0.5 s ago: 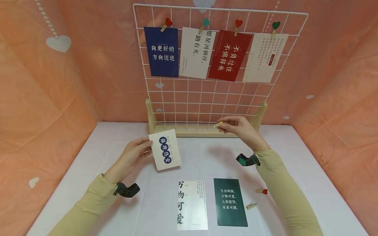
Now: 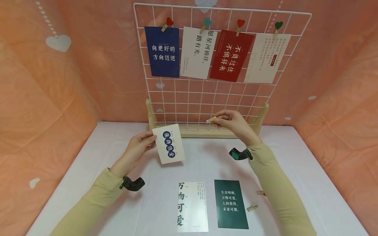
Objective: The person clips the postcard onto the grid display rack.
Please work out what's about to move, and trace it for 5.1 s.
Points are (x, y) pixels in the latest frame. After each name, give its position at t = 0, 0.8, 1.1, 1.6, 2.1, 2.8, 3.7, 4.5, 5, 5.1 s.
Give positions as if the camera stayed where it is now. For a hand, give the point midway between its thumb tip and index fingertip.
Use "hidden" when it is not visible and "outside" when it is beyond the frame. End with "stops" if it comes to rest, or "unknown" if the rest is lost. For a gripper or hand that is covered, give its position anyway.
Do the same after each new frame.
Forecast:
white postcard with blue circles: (169, 144) (170, 125) (169, 121) (170, 117) (169, 111) (168, 109) (168, 107) stops
yellow heart clothespin: (211, 120) (200, 112) (196, 109) (193, 102) (186, 99) (182, 93) (179, 90) stops
left hand: (153, 135) (155, 117) (155, 113) (156, 108) (155, 103) (154, 99) stops
right hand: (212, 119) (200, 111) (196, 108) (193, 101) (187, 97) (182, 92) (179, 88) (178, 86) stops

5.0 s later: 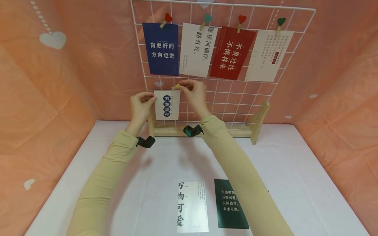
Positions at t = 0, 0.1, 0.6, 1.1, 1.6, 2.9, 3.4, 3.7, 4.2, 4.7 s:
yellow heart clothespin: (176, 87) (176, 86) (175, 87) (173, 88) (172, 88) (168, 89) stops
right hand: (176, 84) (176, 84) (175, 84) (173, 86) (172, 86) (169, 85) (168, 85) (167, 84) (167, 85) (171, 86)

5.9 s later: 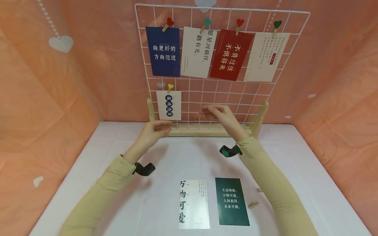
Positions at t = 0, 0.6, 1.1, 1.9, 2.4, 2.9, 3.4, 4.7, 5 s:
white postcard with green calligraphy: (194, 204) (194, 204) (194, 204) (194, 204) (194, 204) (194, 204) (194, 203) (193, 195) (193, 191)
left hand: (169, 127) (177, 146) (181, 162) (180, 170) (179, 177) (180, 183) (180, 183) (181, 176) (181, 172)
right hand: (202, 108) (225, 128) (246, 148) (265, 170) (270, 177) (271, 181) (269, 184) (266, 188) (265, 190)

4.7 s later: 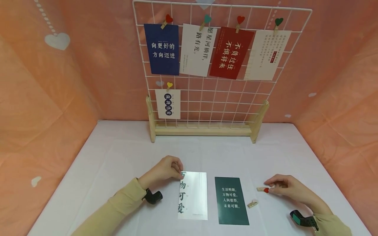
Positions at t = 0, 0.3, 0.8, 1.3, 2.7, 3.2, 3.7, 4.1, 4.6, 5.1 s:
white postcard with green calligraphy: (193, 195) (193, 191) (192, 187) (191, 185) (191, 178) (189, 172) (189, 167) (189, 158) (189, 146) (189, 137)
red heart clothespin: (263, 189) (263, 190) (263, 189) (264, 188) (261, 170) (254, 153) (243, 144) (237, 141) (229, 135) (224, 129)
left hand: (180, 175) (180, 171) (178, 170) (178, 168) (177, 164) (175, 158) (178, 152) (176, 144) (175, 132) (174, 125)
right hand: (266, 188) (265, 190) (265, 189) (267, 188) (261, 170) (253, 154) (243, 145) (237, 141) (228, 134) (224, 130)

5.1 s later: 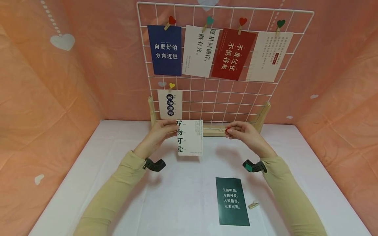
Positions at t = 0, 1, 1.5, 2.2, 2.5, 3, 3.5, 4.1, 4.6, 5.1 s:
white postcard with green calligraphy: (190, 138) (193, 123) (195, 120) (196, 114) (198, 112) (197, 108) stops
red heart clothespin: (225, 130) (219, 118) (215, 110) (211, 101) (208, 98) (207, 93) (205, 89) stops
left hand: (176, 125) (180, 112) (182, 109) (184, 103) (185, 101) (185, 96) stops
right hand: (225, 130) (219, 117) (216, 109) (211, 100) (209, 97) (207, 92) (206, 87) (204, 85) stops

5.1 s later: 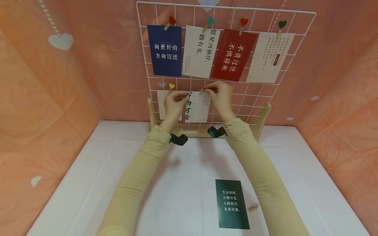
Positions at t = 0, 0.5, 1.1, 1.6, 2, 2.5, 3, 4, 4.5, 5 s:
left hand: (186, 95) (185, 95) (185, 95) (184, 96) (184, 97) (184, 106) (193, 119) (206, 155) (211, 163) (215, 169)
right hand: (203, 87) (202, 87) (200, 87) (203, 87) (208, 86) (218, 96) (224, 109) (249, 140) (258, 162) (257, 180)

